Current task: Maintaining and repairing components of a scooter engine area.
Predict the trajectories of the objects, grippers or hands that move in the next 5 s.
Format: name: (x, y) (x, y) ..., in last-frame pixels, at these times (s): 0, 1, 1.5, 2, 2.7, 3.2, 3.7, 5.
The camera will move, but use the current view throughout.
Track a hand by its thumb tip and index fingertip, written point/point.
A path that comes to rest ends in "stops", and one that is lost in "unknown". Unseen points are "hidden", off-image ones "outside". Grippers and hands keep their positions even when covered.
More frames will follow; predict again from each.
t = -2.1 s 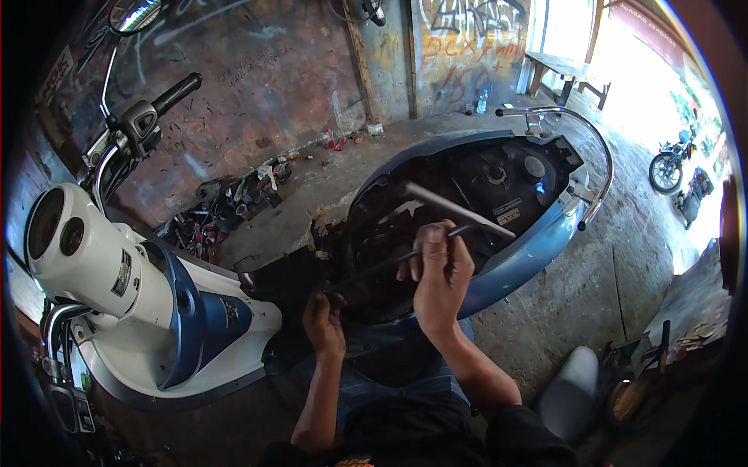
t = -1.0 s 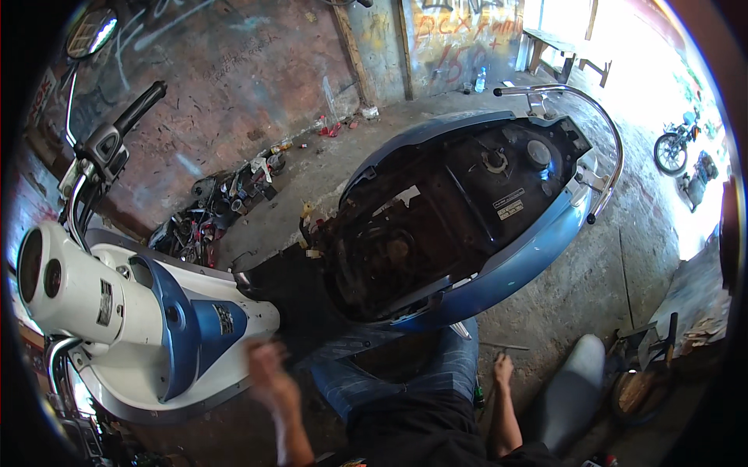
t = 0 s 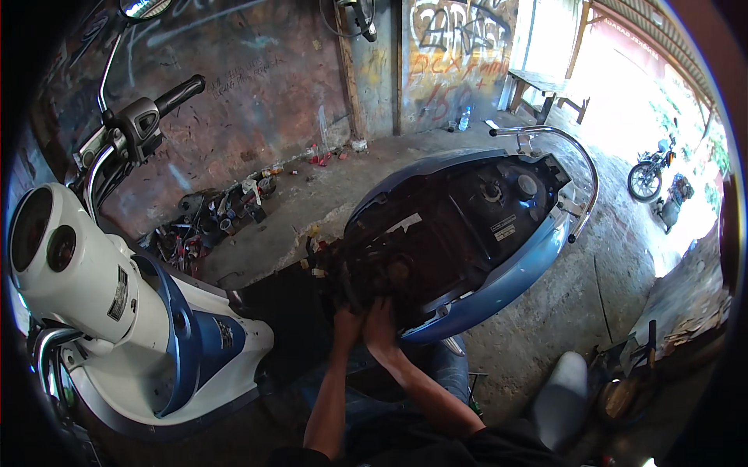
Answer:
left hand: (368, 308)/(358, 300) (364, 300)/(355, 303) (362, 298)/(357, 299) (362, 296)/(356, 300) (350, 287)/(345, 282) (359, 289)/(347, 279) (349, 288)/(347, 282) (355, 286)/(349, 273)
right hand: (373, 312)/(376, 300) (369, 306)/(370, 309) (369, 305)/(370, 308) (371, 312)/(372, 314) (356, 266)/(349, 261) (368, 272)/(368, 269) (367, 276)/(364, 273) (365, 278)/(364, 275)

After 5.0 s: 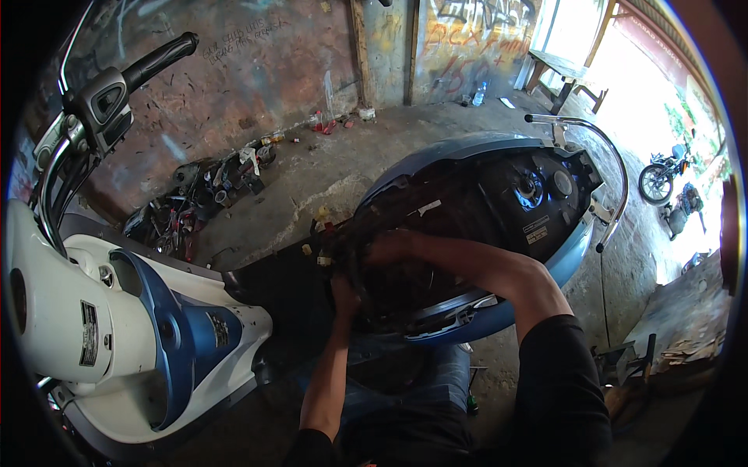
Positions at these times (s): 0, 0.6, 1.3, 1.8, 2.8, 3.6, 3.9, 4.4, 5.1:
long green-handled screwdriver: (471, 400) (471, 400) (471, 400) (471, 400) (472, 403) (580, 382) (522, 336) (443, 275) (446, 276)
left hand: (364, 272)/(358, 257) (372, 275)/(363, 259) (370, 273)/(365, 261) (371, 263)/(362, 266) (367, 271)/(366, 260) (353, 278)/(349, 266) (357, 279)/(356, 277) (357, 281)/(361, 266) (367, 269)/(362, 258)
right hand: (375, 263)/(374, 259) (378, 260)/(377, 257) (376, 259)/(371, 254) (557, 368)/(543, 368) (463, 408)/(472, 402) (579, 398)/(576, 402) (555, 361)/(556, 331) (467, 280)/(461, 267) (463, 283)/(460, 272)

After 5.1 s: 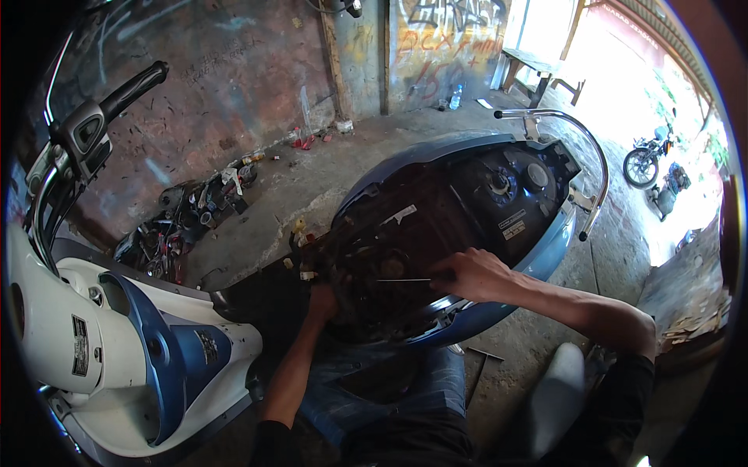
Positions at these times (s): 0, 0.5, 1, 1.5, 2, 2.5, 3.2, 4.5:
long green-handled screwdriver: (421, 280) (412, 262) (415, 262) (418, 282) (416, 262) (402, 235) (416, 248) (418, 271)
right hand: (440, 286)/(437, 275) (432, 267)/(423, 255) (435, 264)/(428, 253) (431, 280)/(432, 274) (433, 268)/(428, 255) (414, 235)/(406, 225) (433, 245)/(425, 233) (434, 276)/(444, 269)

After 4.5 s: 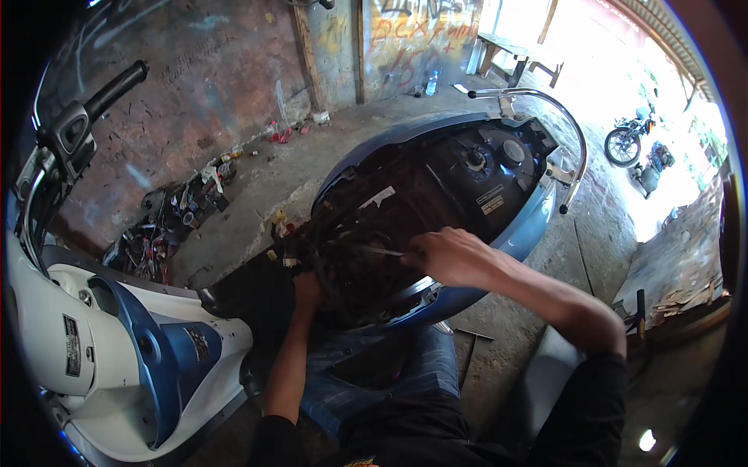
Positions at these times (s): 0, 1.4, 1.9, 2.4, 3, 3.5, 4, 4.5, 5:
long green-handled screwdriver: (394, 253) hidden hidden hidden hidden (361, 215) (368, 206) stops
left hand: (332, 270)/(324, 262) (335, 262)/(332, 262) (341, 256)/(338, 257) (318, 249)/(323, 238) (333, 278)/(324, 269) (329, 287)/(324, 277) (335, 282)/(332, 272) (353, 237)/(353, 240) (351, 235)/(343, 236)
right hand: (408, 256)/(418, 249) (453, 375)/(455, 371) (449, 380)/(453, 375) (471, 343)/(466, 337) (341, 251)/(331, 249) (388, 214)/(377, 212) (393, 206)/(378, 205) (384, 193)/(374, 195) (376, 198)/(372, 197)

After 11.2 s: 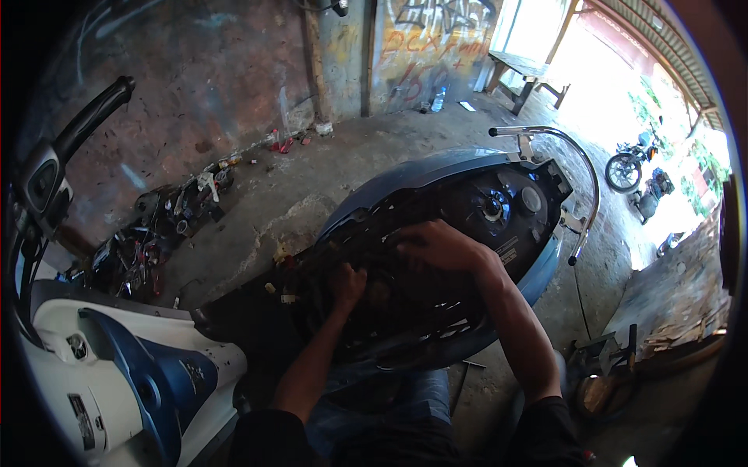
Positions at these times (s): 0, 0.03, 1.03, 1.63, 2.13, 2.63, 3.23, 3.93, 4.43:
left hand: (364, 268)/(349, 265) (365, 269)/(351, 266) (330, 309)/(324, 299) (336, 305)/(326, 289) (340, 304)/(328, 289) (337, 303)/(330, 291) (336, 302)/(328, 291) (329, 301)/(323, 291) (339, 301)/(332, 287)
right hand: (406, 247)/(395, 240) (406, 247)/(395, 240) (349, 292)/(337, 287) (347, 295)/(351, 292) (350, 293)/(344, 284) (345, 296)/(337, 289) (350, 289)/(352, 283) (340, 286)/(341, 281) (355, 282)/(340, 270)

